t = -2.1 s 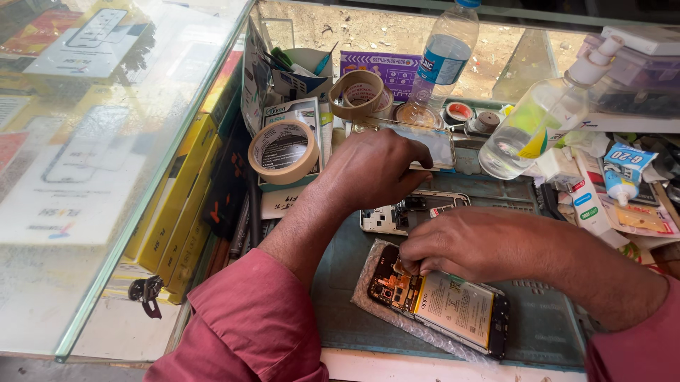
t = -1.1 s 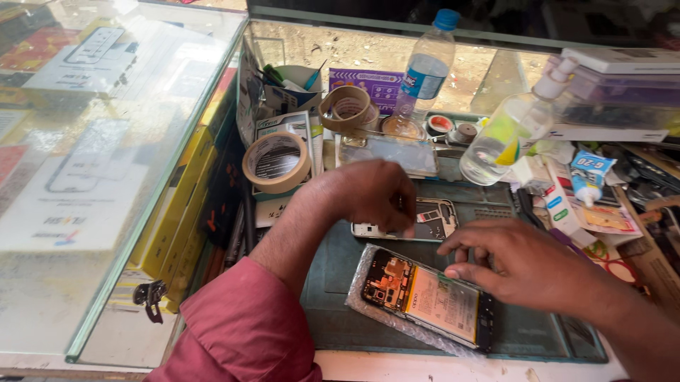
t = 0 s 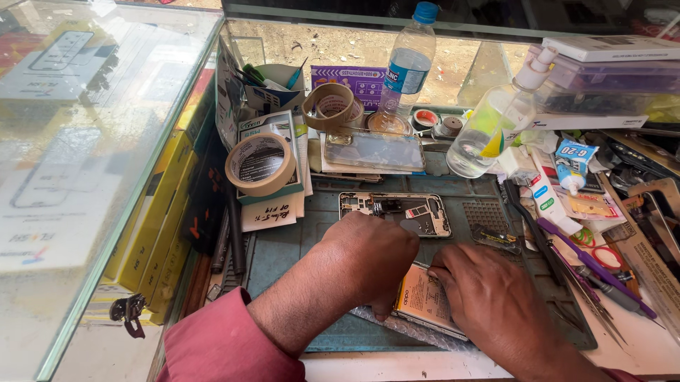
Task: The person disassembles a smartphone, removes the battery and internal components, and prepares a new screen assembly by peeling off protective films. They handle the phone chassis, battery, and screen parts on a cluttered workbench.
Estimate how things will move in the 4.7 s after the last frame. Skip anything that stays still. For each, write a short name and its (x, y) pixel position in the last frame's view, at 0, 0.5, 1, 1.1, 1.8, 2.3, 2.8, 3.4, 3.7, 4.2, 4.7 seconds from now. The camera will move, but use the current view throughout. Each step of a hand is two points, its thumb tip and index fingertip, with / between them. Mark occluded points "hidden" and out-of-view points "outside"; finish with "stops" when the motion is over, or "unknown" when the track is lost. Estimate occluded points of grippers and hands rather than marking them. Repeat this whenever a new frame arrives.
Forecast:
phone battery with yellow edges: (430, 297) (449, 290) (495, 200) (489, 204) (479, 207) stops
left hand: (372, 317)/(389, 265) (376, 323)/(395, 257) (390, 323)/(382, 260) (394, 317)/(387, 251) (376, 260)/(359, 236) (369, 273)/(354, 239) (369, 272)/(363, 236) (368, 272)/(361, 239) (369, 274)/(362, 239) (373, 271)/(360, 238) (374, 271)/(356, 236)
right hand: (446, 277)/(447, 263) (481, 276)/(480, 262) (520, 188)/(517, 187) (511, 187)/(507, 187) (463, 230)/(460, 221) (391, 299)/(397, 282) (394, 296)/(397, 287) (389, 300)/(399, 292) (393, 293)/(394, 292) (421, 291)/(422, 264) (436, 278)/(431, 264)

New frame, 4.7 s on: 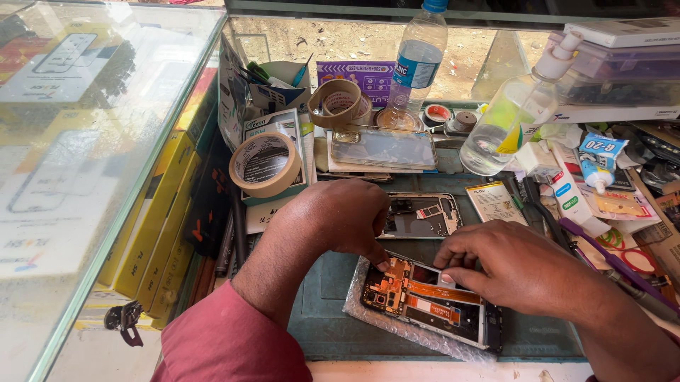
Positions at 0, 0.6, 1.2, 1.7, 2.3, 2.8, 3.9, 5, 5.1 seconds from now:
black phone chassis with orange flex cable: (432, 300) (441, 298) (444, 287) (457, 289) (448, 195) (434, 213) (414, 209) (406, 188) (401, 183)
phone screen assembly: hidden hidden hidden hidden hidden hidden (435, 212) (438, 189) (437, 189)
left hand: (382, 274)/(364, 237) (381, 272)/(370, 238) (406, 263)/(394, 242) (421, 240)/(419, 230) (454, 164)/(404, 173) (452, 157)/(410, 169) (453, 163)/(407, 157) (437, 133)/(394, 123) (428, 130)/(387, 128)
right hand: (448, 281)/(443, 266) (454, 279)/(449, 263) (453, 269)/(448, 253) (462, 278)/(451, 268) (460, 217)/(467, 199) (446, 238)/(433, 198) (444, 242)/(417, 183) (445, 235)/(432, 173) (446, 234)/(433, 175)

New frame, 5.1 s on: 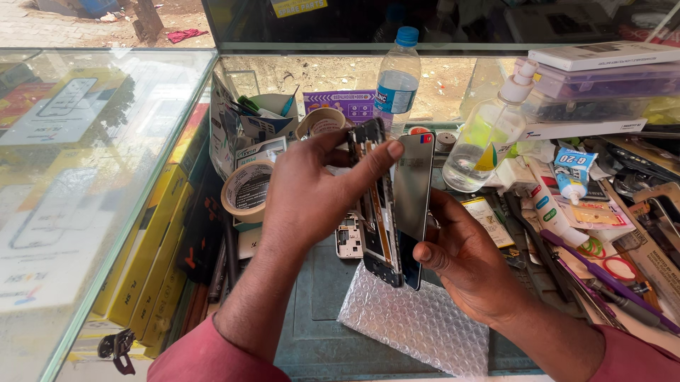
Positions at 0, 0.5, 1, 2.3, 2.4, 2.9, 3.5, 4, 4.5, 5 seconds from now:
black phone chassis with orange flex cable: (376, 204) (333, 170) (324, 179) (398, 320) (398, 320) (398, 320) (380, 312) (374, 307) (360, 302) (360, 302)
phone screen assembly: (414, 207) (411, 206) (480, 157) (466, 180) (457, 187) (457, 182) (449, 188) (447, 187) (449, 189) (426, 199)
bubble wrap sleeve: (415, 319) (415, 319) (415, 319) (415, 319) (415, 319) (415, 319) (407, 321) (398, 315) (379, 312) (379, 312)
left hand: (396, 155)/(364, 153) (333, 110)/(319, 124) (329, 116)/(301, 121) (425, 374)/(432, 302) (421, 374)/(434, 303) (417, 371)/(440, 302) (393, 361)/(400, 283) (387, 358)/(389, 279) (421, 301)/(393, 248) (431, 217)/(419, 206)
right hand: (423, 250)/(412, 193) (422, 246)/(411, 189) (488, 184)/(468, 147) (515, 167)/(450, 167) (505, 170)/(438, 176) (510, 167)/(442, 174) (502, 172)/(434, 181) (500, 174)/(434, 182) (503, 175)/(433, 185) (468, 184)/(429, 192)

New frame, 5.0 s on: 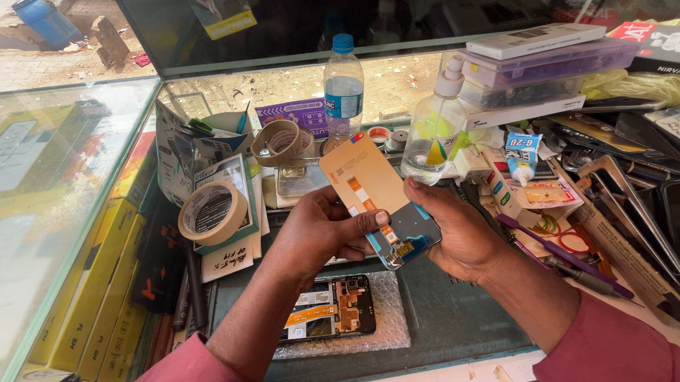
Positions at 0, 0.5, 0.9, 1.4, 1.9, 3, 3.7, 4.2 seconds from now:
phone screen assembly: (379, 199) (363, 187) (361, 187) (357, 190) (362, 195) (352, 171) (349, 156) (361, 154)
left hand: (383, 217)/(376, 206) (369, 203)/(359, 185) (354, 185)/(352, 177) (346, 183)/(299, 154) (349, 189)/(315, 172) (344, 176)/(330, 143) (348, 178)/(327, 126) (356, 190)/(353, 153)
right hand: (417, 180)/(384, 191) (402, 206)/(382, 174) (402, 211)/(381, 171) (404, 209)/(374, 183) (410, 210)/(378, 188) (402, 207)/(380, 180) (406, 201)/(395, 164) (409, 196)/(402, 168)

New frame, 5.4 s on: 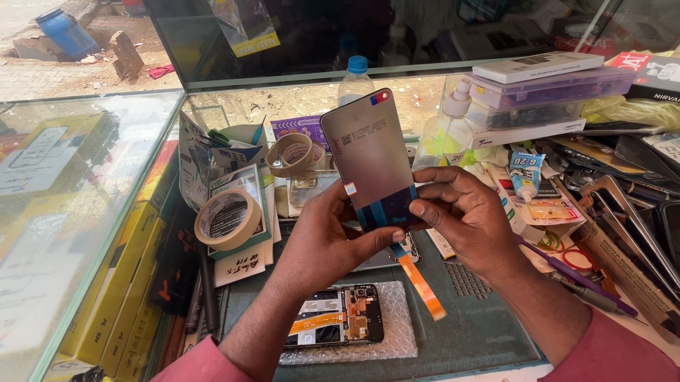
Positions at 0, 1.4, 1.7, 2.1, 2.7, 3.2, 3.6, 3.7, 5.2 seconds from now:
phone screen assembly: (373, 163) (359, 208) (350, 200) (411, 187) (516, 186) (327, 169) (345, 195) (357, 200) outside
small thin metal blade: hidden hidden hidden hidden hidden hidden (534, 308) (536, 311) outside
left hand: (399, 237)/(382, 186) (333, 180)/(376, 175) (342, 183)/(386, 192) (429, 198)/(434, 193) (541, 193)/(545, 173) (350, 165)/(361, 168) (367, 200)/(374, 192) (374, 216)/(384, 197) outside
right hand: (418, 207)/(413, 181) (407, 233)/(407, 220) (401, 226)/(401, 216) (506, 164)/(505, 161) (378, 315)/(380, 301) outside/(411, 371) (546, 320)/(549, 308) (542, 325)/(551, 317) outside

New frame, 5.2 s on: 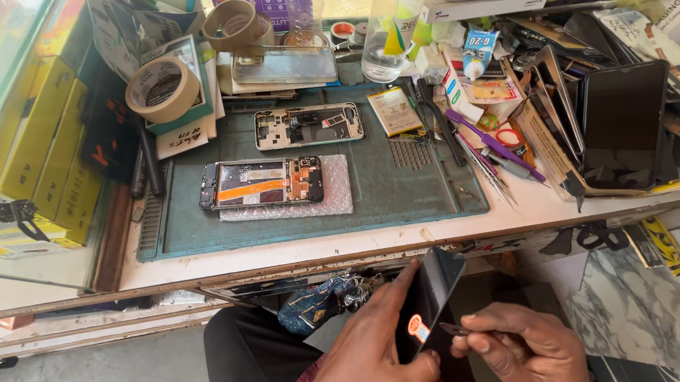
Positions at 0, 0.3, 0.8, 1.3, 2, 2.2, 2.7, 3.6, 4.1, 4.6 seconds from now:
small thin metal blade: (453, 330) (436, 321) (429, 322) (430, 319) (426, 327) (431, 321) (428, 324) (426, 325) (421, 330) (418, 330)
left hand: (425, 360)/(405, 265) (429, 354)/(407, 268) (431, 346)/(403, 268) (430, 347)/(400, 267) (431, 345)/(400, 266) (428, 350)/(403, 269) (428, 349)/(403, 272) (424, 350)/(402, 273) (421, 348)/(401, 271) (418, 349)/(401, 273)
right hand: (480, 339)/(473, 320) (459, 333)/(458, 317) (450, 332)/(449, 316) (450, 330)/(449, 315) (445, 338)/(443, 323) (451, 334)/(451, 320) (450, 337)/(446, 324) (448, 339)/(446, 326) (441, 342)/(437, 328) (438, 342)/(435, 327)

